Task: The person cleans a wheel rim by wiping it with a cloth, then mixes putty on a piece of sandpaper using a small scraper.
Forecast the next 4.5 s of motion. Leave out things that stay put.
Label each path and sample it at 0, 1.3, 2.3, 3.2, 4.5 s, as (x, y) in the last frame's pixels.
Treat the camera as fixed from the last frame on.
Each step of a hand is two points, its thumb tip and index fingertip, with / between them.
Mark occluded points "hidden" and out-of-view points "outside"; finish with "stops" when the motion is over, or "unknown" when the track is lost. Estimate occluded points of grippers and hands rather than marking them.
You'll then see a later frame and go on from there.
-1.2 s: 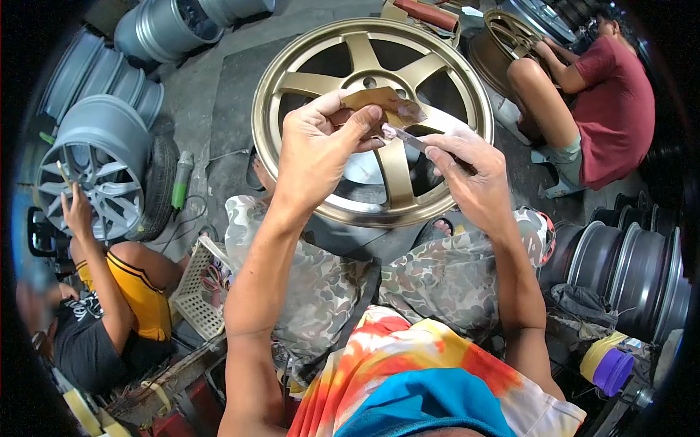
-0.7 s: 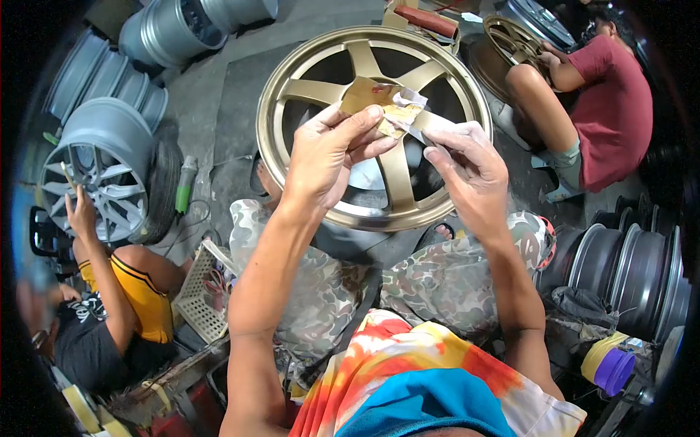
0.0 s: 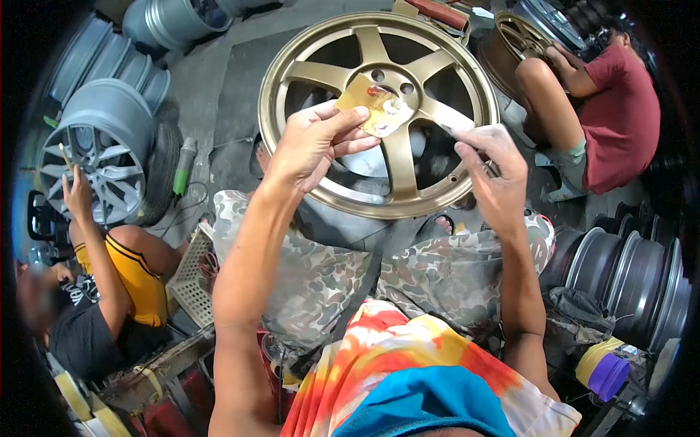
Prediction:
tan sandpaper piece with putty: (375, 105) (379, 111) (379, 107) (390, 114) (412, 93)
small metal scraper: (455, 135) (417, 144) (419, 136) (419, 152) (435, 132)
left hand: (362, 106)/(366, 100) (374, 111)/(377, 102) (375, 109)/(380, 98) (384, 112)/(389, 104) (399, 97)/(406, 88)
right hand: (461, 147)/(458, 127) (443, 160)/(433, 141) (444, 150)/(439, 132) (432, 158)/(426, 146) (449, 140)/(433, 130)

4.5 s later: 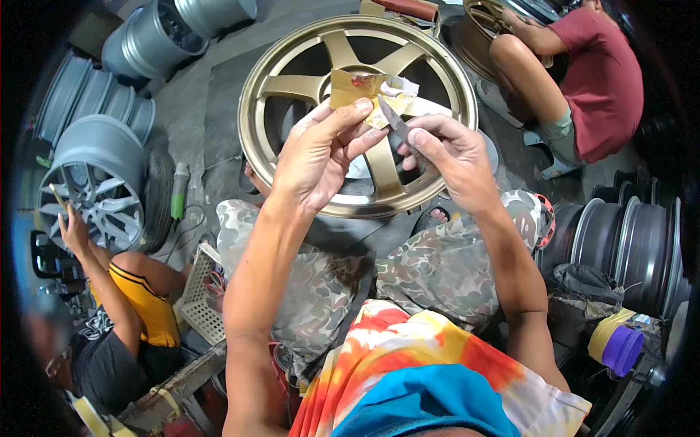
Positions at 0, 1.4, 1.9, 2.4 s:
tan sandpaper piece with putty: (372, 94) (345, 91) (353, 87) (348, 90)
small metal scraper: (400, 128) (406, 142) (400, 118) (399, 118)
left hand: (358, 100)/(367, 90) (337, 93)/(343, 80) (346, 92)/(352, 80) (337, 92)/(338, 77)
right hand: (414, 133)/(400, 126) (416, 144)/(412, 134) (412, 135)/(411, 118) (421, 133)/(416, 116)

